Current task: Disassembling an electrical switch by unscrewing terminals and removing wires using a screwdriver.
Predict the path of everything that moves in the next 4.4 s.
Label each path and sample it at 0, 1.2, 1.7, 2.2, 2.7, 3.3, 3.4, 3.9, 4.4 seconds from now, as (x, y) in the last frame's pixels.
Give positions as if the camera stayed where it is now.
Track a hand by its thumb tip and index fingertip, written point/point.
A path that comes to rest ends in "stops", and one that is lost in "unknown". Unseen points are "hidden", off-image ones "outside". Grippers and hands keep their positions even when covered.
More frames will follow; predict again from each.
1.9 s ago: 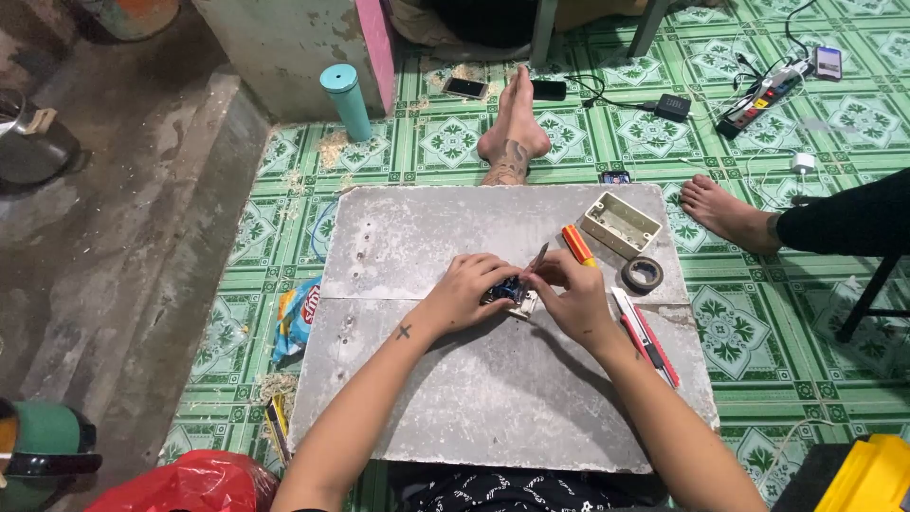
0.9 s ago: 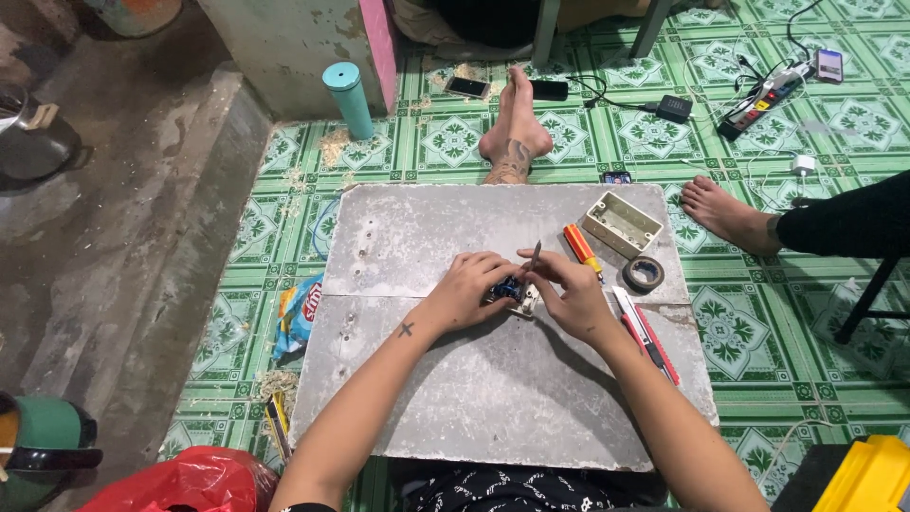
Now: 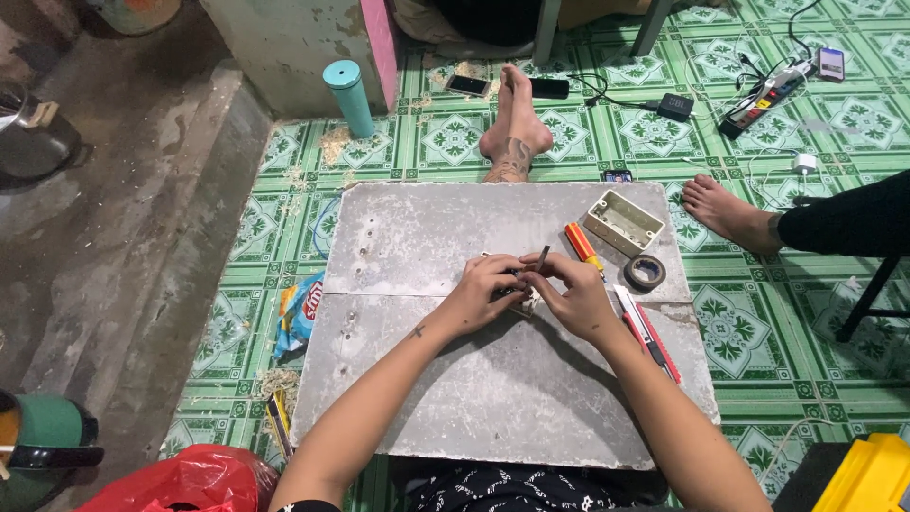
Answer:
thin gray metal screwdriver: (539, 265) (543, 262) (543, 262) (543, 263) (543, 264) (548, 268) (548, 269) (550, 273) (555, 275)

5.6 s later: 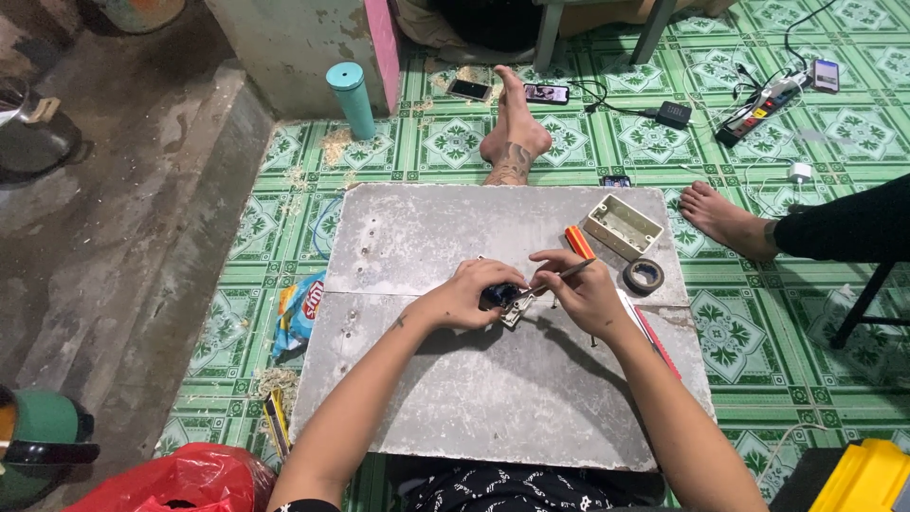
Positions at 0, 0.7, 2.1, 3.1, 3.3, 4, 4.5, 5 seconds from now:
thin gray metal screwdriver: (563, 274) (557, 278) (568, 272) (559, 261) (551, 268) (567, 277) (611, 261) (589, 251)
left hand: (500, 316)/(523, 286) (511, 300)/(522, 281) (507, 272)/(511, 261) (515, 299)/(518, 269) (519, 310)/(524, 273) (511, 308)/(518, 273) stops
right hand: (540, 272)/(530, 258) (535, 279)/(527, 269) (552, 266)/(542, 259) (561, 265)/(540, 270) (547, 269)/(532, 266) (560, 262)/(559, 247) (605, 255)/(584, 230) (574, 246)/(551, 264)

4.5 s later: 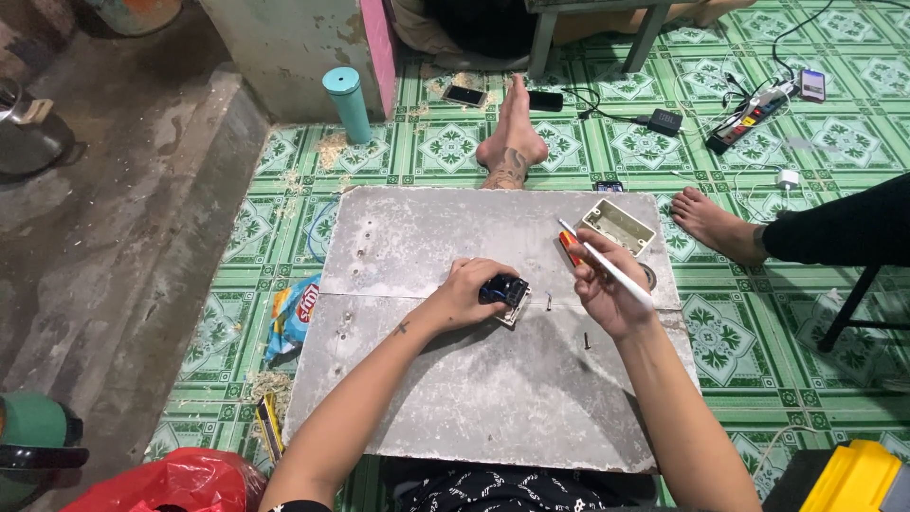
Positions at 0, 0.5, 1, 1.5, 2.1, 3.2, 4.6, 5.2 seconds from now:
thin gray metal screwdriver: (606, 265) (584, 254) (564, 265) (561, 267) (556, 273) stops
left hand: (507, 312)/(515, 277) (505, 311)/(515, 277) (510, 307)/(517, 269) (509, 304)/(500, 282) (509, 302)/(497, 293) (510, 306)/(487, 300) stops
right hand: (599, 259)/(579, 234) (569, 249)/(546, 267) (541, 270)/(532, 284) (534, 278)/(535, 278) (530, 285)/(535, 281) (527, 285)/(525, 276) (536, 282)/(549, 266) (536, 282)/(553, 273)

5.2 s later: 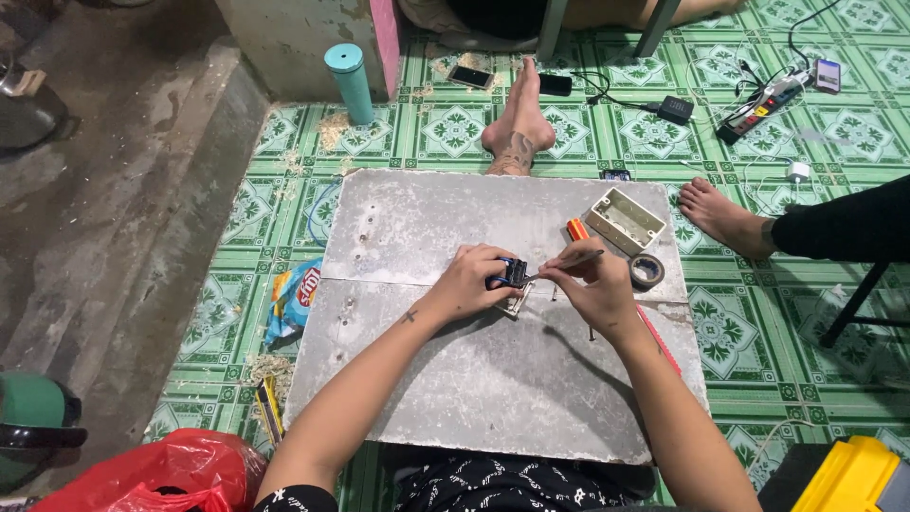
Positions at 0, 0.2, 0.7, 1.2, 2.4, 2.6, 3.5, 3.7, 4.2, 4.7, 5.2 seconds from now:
left hand: (517, 293)/(494, 289) (519, 294)/(494, 287) (521, 298)/(493, 284) (516, 295)/(499, 276) (512, 296)/(519, 259) (512, 296)/(519, 255) (521, 304)/(522, 266) stops
right hand: (544, 271)/(563, 263) (548, 266)/(568, 255) (550, 266)/(569, 263) (549, 266)/(554, 253) (554, 258)/(564, 257) (554, 260)/(565, 259) (562, 256)/(573, 259) (563, 255)/(573, 259) (559, 260)/(566, 265) stops

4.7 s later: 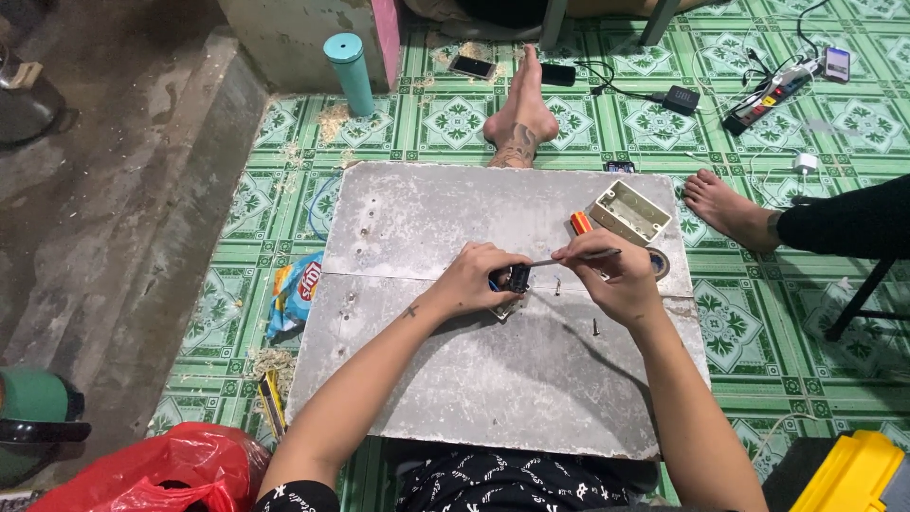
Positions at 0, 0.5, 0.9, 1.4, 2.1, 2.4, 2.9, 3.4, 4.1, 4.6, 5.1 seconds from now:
right hand: (562, 256)/(567, 258) (559, 259)/(563, 259) (558, 258)/(564, 259) (557, 260)/(561, 260) (558, 262)/(560, 257) (558, 262)/(558, 255) (561, 262)/(558, 233) (556, 262)/(559, 250) (561, 259)/(588, 217) (576, 251)/(592, 217) (565, 260)/(581, 223)

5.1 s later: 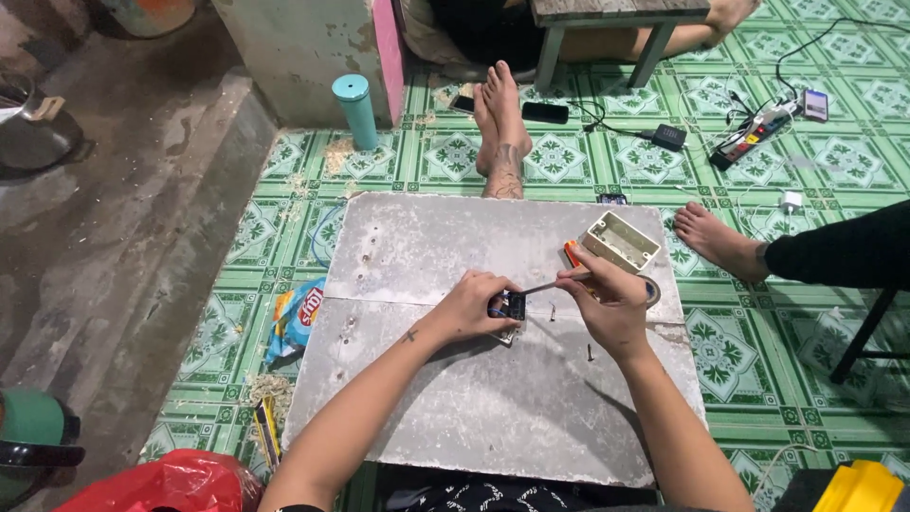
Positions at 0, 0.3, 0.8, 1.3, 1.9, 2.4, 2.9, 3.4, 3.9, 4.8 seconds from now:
right hand: (558, 281)/(572, 245) (558, 281)/(571, 248) (563, 280)/(572, 247) (555, 279)/(564, 255) (555, 281)/(558, 261) (561, 280)/(564, 254) (566, 278)/(563, 253) (565, 280)/(561, 252) (554, 285)/(561, 263) (568, 274)/(568, 248)

